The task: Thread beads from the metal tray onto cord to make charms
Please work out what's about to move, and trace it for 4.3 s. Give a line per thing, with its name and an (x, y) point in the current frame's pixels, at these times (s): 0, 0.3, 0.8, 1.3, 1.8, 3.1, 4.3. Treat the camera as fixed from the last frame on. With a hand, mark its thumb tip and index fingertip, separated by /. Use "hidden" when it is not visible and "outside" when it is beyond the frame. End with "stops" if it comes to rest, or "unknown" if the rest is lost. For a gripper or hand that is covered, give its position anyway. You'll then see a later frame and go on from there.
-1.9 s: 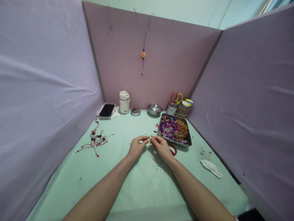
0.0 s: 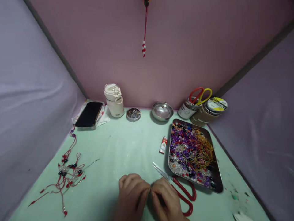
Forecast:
cord charm with orange and dark beads: (149, 198) (148, 194) (148, 197) (146, 200) (143, 204) (141, 205) (138, 210)
left hand: (145, 190)/(149, 193) (146, 187)/(148, 189) (152, 191)/(151, 186) (147, 189)/(150, 183) (151, 194)/(149, 186) (151, 193)/(150, 184) (152, 197)/(151, 192)
right hand: (154, 193)/(152, 196) (154, 192)/(153, 197) (156, 189)/(154, 189) (152, 201)/(148, 196) (156, 196)/(152, 196) (155, 200)/(153, 200) (155, 199)/(152, 194)

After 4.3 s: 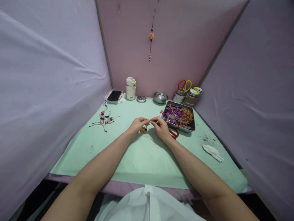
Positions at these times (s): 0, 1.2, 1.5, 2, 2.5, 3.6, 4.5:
right hand: (152, 121)/(151, 122) (152, 122)/(152, 123) (150, 123)/(152, 123) (152, 122)/(152, 121) (153, 122)/(153, 122) (151, 126)/(154, 127) (156, 119)/(157, 120)

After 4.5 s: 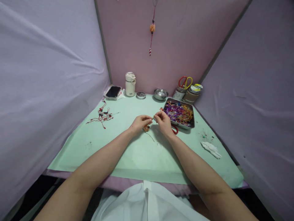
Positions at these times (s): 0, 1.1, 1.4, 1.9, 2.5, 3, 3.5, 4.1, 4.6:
right hand: (155, 116)/(156, 117) (151, 124)/(149, 121) (149, 122)/(148, 122) (151, 122)/(147, 121) (150, 122)/(147, 122) (150, 124)/(148, 119) (151, 122)/(149, 121) (152, 118)/(152, 119) (152, 119)/(152, 121)

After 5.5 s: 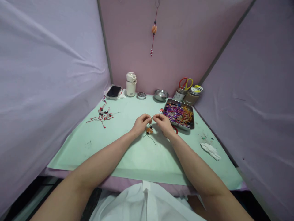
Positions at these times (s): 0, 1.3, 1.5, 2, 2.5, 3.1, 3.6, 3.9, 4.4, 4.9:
left hand: (151, 119)/(151, 120) (146, 115)/(144, 117) (146, 116)/(144, 117) (151, 119)/(146, 116) (151, 120)/(146, 117) (151, 122)/(146, 117) (148, 127)/(149, 114) (150, 122)/(145, 114) (152, 120)/(146, 115) (151, 119)/(146, 115)

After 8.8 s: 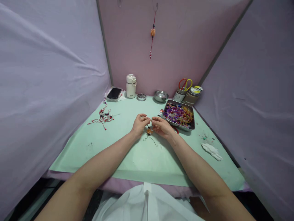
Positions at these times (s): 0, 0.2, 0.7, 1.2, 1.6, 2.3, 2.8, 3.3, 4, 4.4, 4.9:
left hand: (151, 119)/(146, 116) (151, 120)/(146, 116) (151, 120)/(147, 116) (152, 119)/(151, 117) (152, 118)/(151, 119) (148, 117)/(147, 118) (153, 120)/(148, 117) (150, 126)/(148, 117) (150, 124)/(146, 116) (152, 121)/(146, 117) (151, 120)/(146, 117)

